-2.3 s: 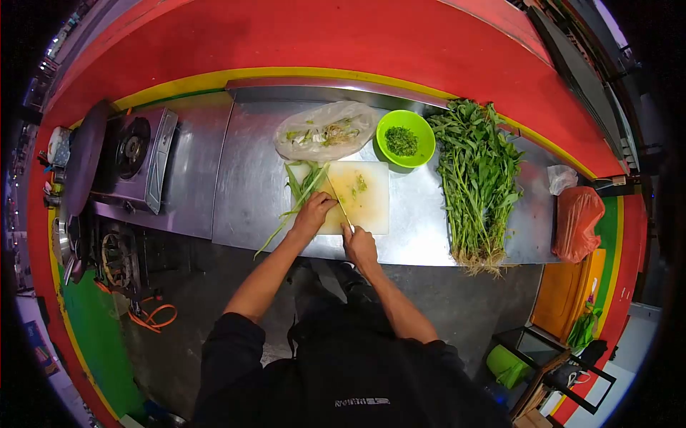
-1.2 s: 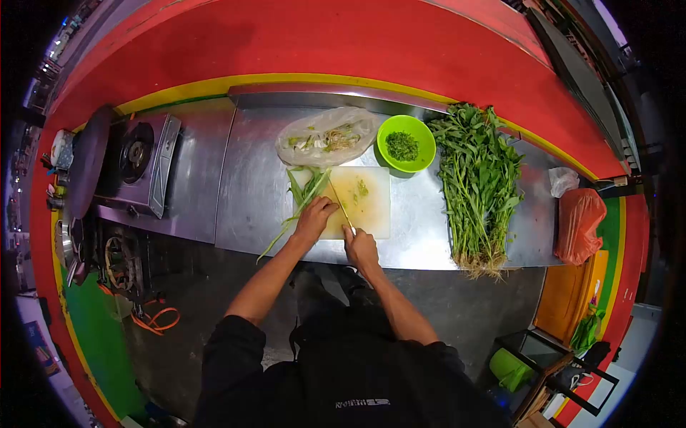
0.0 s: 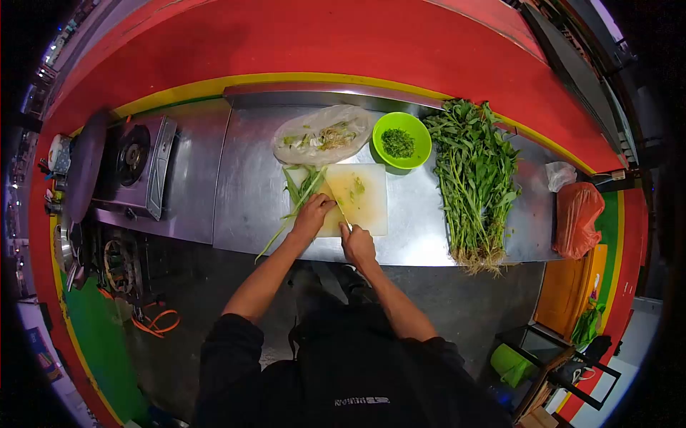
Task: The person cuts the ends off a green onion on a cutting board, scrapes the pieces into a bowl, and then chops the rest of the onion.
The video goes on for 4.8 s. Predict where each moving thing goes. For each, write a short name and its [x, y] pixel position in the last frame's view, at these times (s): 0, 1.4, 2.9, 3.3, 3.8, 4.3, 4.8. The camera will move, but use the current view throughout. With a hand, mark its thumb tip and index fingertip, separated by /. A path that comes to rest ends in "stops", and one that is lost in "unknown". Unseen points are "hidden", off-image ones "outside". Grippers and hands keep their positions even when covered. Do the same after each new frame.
kitchen knife: [338, 205] [338, 205] [340, 209] [341, 219] [346, 231] [342, 229] [342, 223]
right hand: [343, 222]/[352, 232] [341, 221]/[349, 231] [343, 220]/[354, 232] [343, 235]/[352, 245] [350, 243]/[358, 257] [342, 242]/[349, 258] [341, 243]/[349, 259]

